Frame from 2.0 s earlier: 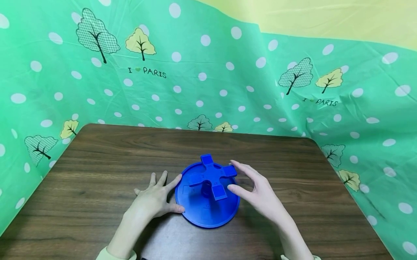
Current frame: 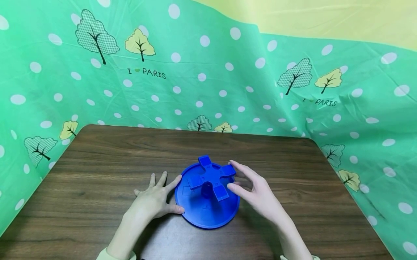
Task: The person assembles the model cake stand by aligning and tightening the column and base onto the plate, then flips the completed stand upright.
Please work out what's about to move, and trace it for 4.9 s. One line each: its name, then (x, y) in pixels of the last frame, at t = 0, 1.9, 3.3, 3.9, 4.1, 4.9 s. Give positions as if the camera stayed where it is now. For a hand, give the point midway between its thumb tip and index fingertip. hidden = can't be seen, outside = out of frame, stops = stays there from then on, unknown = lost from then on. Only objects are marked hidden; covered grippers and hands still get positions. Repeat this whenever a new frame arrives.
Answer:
right hand: (237, 174) (239, 173) (241, 174) (235, 175) (236, 175) (235, 189)

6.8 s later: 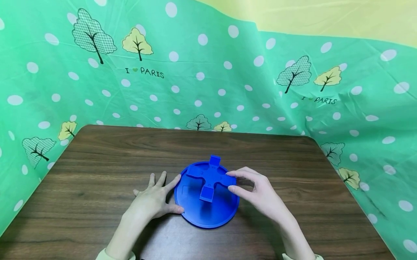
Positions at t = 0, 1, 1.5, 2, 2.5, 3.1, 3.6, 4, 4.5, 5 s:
round blue cake stand plate: (207, 198) (207, 198) (207, 198) (207, 198) (207, 198) (207, 198) (207, 198) (207, 198) (208, 196) (209, 189)
right hand: (234, 182) (232, 186) (233, 186) (240, 178) (247, 174) (247, 176) (243, 180) (240, 186) (240, 186) (241, 179)

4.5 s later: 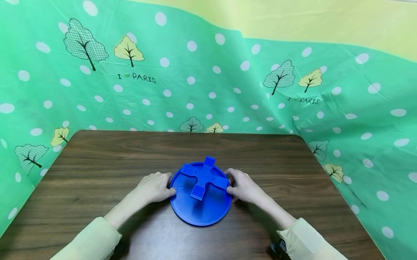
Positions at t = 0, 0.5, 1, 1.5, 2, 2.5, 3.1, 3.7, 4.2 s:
blue cross-shaped base with column: (205, 176) (206, 170) (206, 166) (207, 172) (206, 174) (206, 178) (207, 181) (206, 186) hidden
round blue cake stand plate: (201, 195) (202, 188) (204, 167) (206, 151) (207, 139) (208, 145) (210, 152) (207, 157) hidden
left hand: (175, 191) (176, 183) (176, 164) (180, 149) (181, 144) (181, 144) (182, 153) (181, 158) unknown
right hand: (232, 184) (233, 177) (237, 158) (240, 146) (243, 143) (245, 146) (243, 150) (241, 157) unknown

